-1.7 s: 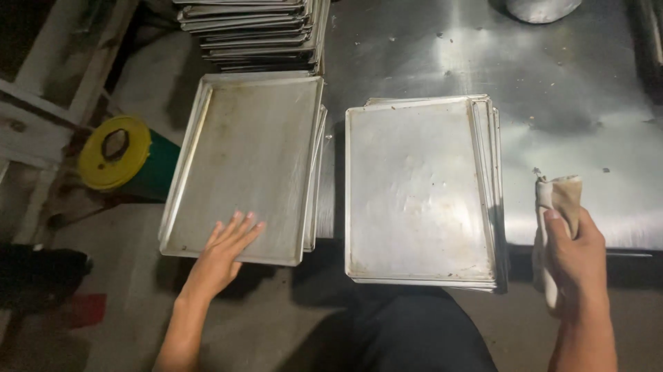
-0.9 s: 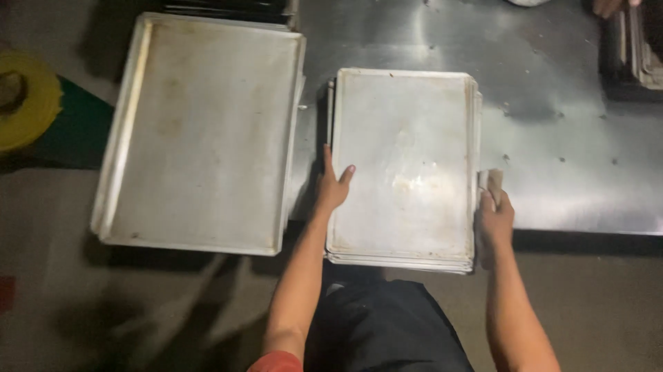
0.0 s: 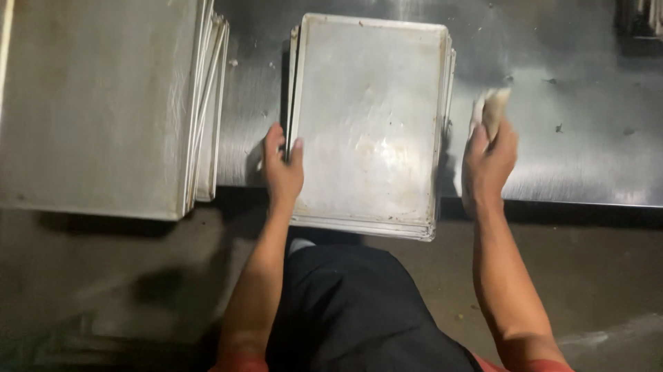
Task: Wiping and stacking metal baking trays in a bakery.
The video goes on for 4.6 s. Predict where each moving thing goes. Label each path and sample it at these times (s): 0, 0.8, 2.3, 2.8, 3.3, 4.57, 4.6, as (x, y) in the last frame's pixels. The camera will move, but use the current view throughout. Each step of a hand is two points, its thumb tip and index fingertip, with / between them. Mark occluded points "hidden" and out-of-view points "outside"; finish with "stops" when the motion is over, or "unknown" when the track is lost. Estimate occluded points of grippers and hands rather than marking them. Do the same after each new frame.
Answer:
beige wiping cloth: (487, 119) (357, 175) (384, 227) (421, 174) (351, 106) (311, 51) (311, 63)
metal baking tray: (368, 122) (369, 115) (363, 136) (360, 129) (362, 119) (366, 99) (366, 99)
left hand: (302, 145)/(277, 129) (349, 206)/(354, 211) (338, 216)/(341, 213) (339, 216)/(329, 204) (345, 215)/(336, 205) (346, 189)/(335, 181) (347, 187)/(336, 179)
right hand: (477, 133)/(483, 123) (357, 195)/(354, 170) (391, 243)/(364, 223) (427, 178)/(412, 158) (376, 125)/(369, 103) (314, 67)/(298, 49) (314, 79)/(299, 63)

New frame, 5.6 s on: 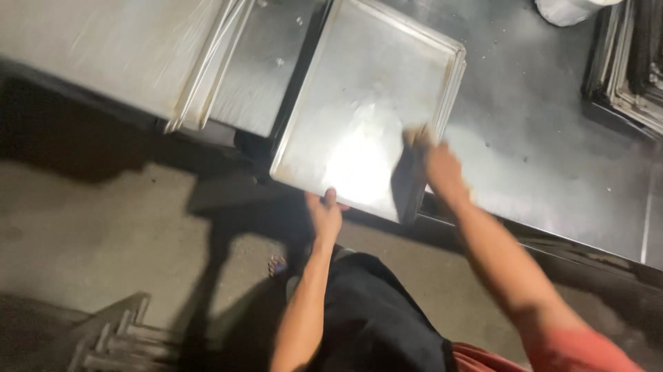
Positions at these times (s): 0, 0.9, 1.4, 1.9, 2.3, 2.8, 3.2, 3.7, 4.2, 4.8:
beige wiping cloth: (425, 145) (426, 21) (385, 226) (555, 329) (346, 184) (380, 165) (424, 91) (544, 174) (469, 217) (403, 175)
metal baking tray: (368, 109) (390, 119) (387, 144) (420, 150) (386, 123) (393, 185) (417, 190) outside outside outside
left hand: (331, 191)/(318, 177) (339, 203)/(323, 189) (328, 248)/(322, 237) (358, 221)/(398, 207) (305, 182)/(319, 164) (340, 249)/(327, 224) (363, 257)/(344, 227) (218, 205)/(207, 197) (83, 118)/(155, 75) (339, 235)/(338, 242)
right hand: (423, 157)/(429, 154) (414, 46)/(410, 25) (384, 243)/(372, 216) (555, 313)/(574, 296) (340, 213)/(336, 184) (381, 176)/(367, 146) (402, 89)/(398, 72) (552, 154)/(554, 141) (479, 196)/(489, 185) (389, 190)/(394, 165)

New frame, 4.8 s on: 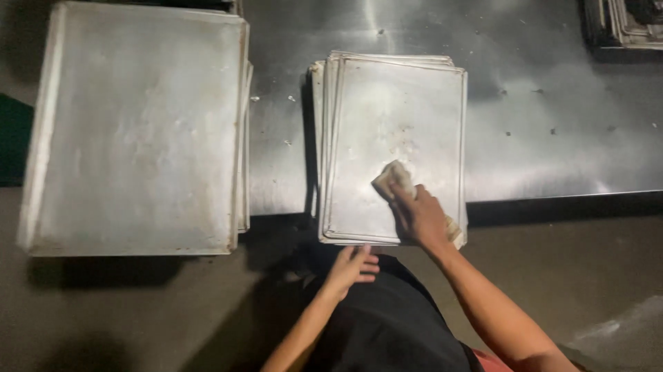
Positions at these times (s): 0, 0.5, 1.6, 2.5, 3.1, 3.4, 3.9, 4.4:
beige wiping cloth: (402, 188) (375, 178) (335, 63) (436, 213) (476, 128) (499, 230) (382, 230) (399, 134)
dented metal baking tray: (396, 150) (378, 155) (381, 145) (370, 137) (376, 166) (378, 163) (373, 155) (370, 207)
left hand: (368, 252)/(369, 257) (353, 240)/(351, 237) (357, 230)/(319, 235) (351, 218)/(312, 221) (350, 279)/(326, 258) (374, 252)/(392, 216) (337, 241)/(363, 213) (358, 285)/(345, 262)
right hand: (394, 205)/(391, 182) (388, 197)/(366, 183) (334, 80)/(324, 58) (442, 223)/(423, 202) (475, 107)/(475, 96) (514, 203)/(511, 193) (383, 259)/(364, 234) (386, 141)/(380, 122)

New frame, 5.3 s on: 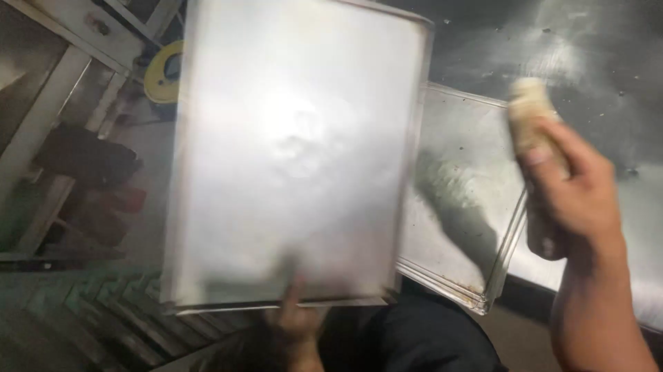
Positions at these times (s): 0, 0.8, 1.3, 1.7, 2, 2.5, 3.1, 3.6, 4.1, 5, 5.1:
beige wiping cloth: (537, 139) (381, 172) (330, 119) (342, 120) (468, 159) (431, 211) (402, 243) (461, 84) (395, 195) (553, 203) (569, 151)
dented metal baking tray: (298, 150) (257, 126) (271, 120) (229, 145) stops
metal baking tray: (456, 191) (456, 191) (456, 191) (456, 191) (456, 191) (392, 172) (381, 167) (364, 134) (409, 159) (378, 189) (382, 177)
left hand: (311, 289)/(301, 279) (224, 184)/(226, 150) (223, 92)/(223, 85) (190, 90)/(184, 76) (207, 227)/(212, 219) (393, 271)/(399, 277) (405, 269)/(392, 260) (404, 254)/(385, 245) (437, 251)/(428, 244) (419, 263)/(402, 250) (414, 270)/(401, 256)
right hand: (521, 160)/(522, 135) (386, 166)/(403, 155) (325, 128)/(332, 114) (336, 130)/(343, 114) (448, 182)/(454, 159) (423, 229)/(423, 207) (399, 264)/(389, 241) (442, 86)/(446, 82) (397, 209)/(389, 200) (545, 213)/(561, 203) (560, 169)/(569, 159)

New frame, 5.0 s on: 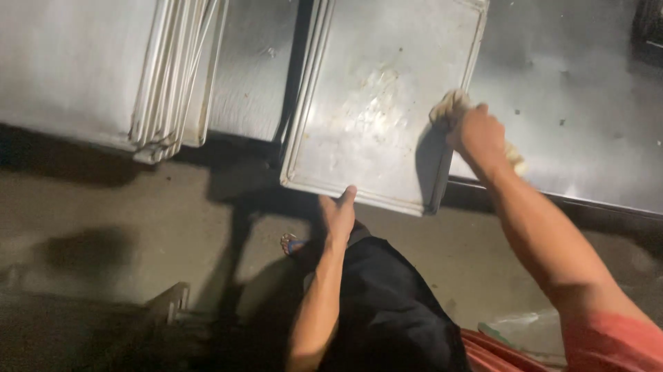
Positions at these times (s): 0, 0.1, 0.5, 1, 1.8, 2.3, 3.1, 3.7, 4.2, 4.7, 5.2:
beige wiping cloth: (461, 119) (472, 71) (387, 136) (433, 7) (363, 146) (482, 203) (433, 55) (413, 1) (558, 79) (486, 165) (401, 152)
metal baking tray: (385, 95) (388, 94) (396, 99) (408, 108) (398, 104) (416, 111) (386, 125) (393, 138) (99, 37) outside (60, 1)
rust-edged metal baking tray: hidden hidden hidden hidden hidden hidden outside outside outside outside (387, 121)
left hand: (353, 187)/(332, 176) (350, 194)/(332, 183) (346, 208)/(329, 200) (356, 207)/(332, 198) (355, 200)/(334, 190) (416, 228)/(409, 175) (355, 201)/(343, 172) (372, 219)/(358, 189) (211, 222)/(189, 213) (61, 117)/(89, 44) (328, 204)/(330, 199)
right hand: (455, 128)/(465, 119) (464, 88)/(470, 79) (391, 147)/(391, 128) (407, 26)/(409, 16) (370, 159)/(344, 142) (503, 179)/(506, 167) (422, 73)/(417, 52) (361, 49)/(360, 55) (539, 91)/(542, 62) (478, 176)/(522, 138) (396, 174)/(396, 151)

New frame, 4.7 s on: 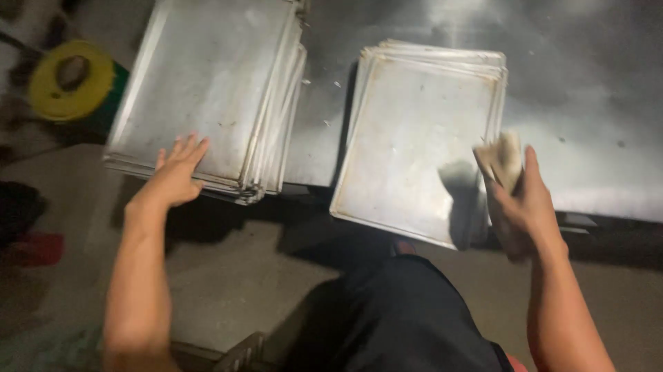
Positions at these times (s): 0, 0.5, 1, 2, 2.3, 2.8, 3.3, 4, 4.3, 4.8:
beige wiping cloth: (501, 174) (427, 176) (449, 124) (389, 191) (402, 60) (374, 194) (486, 228) (443, 152) (450, 72) (455, 220)
metal baking tray: (202, 83) (196, 116) stops
rust-edged metal baking tray: (416, 153) (414, 152) (412, 153) (421, 147) (423, 148) (433, 129) (430, 129) (420, 143) (425, 144) (432, 141)
left hand: (196, 177)/(210, 135) (372, 228)/(375, 224) (372, 228)/(373, 220) (378, 223)/(373, 217) (377, 223)/(372, 217) (388, 215)/(382, 204) (380, 204)/(369, 194) (379, 218)/(371, 212) (379, 214)/(371, 207) (371, 235)/(366, 214)
right hand: (495, 184)/(529, 145) (425, 195)/(422, 175) (451, 139)/(445, 125) (380, 189)/(383, 181) (386, 74)/(396, 67) (375, 195)/(368, 172) (466, 228)/(466, 223) (435, 157)/(442, 149) (425, 94)/(431, 89) (444, 240)/(431, 233)

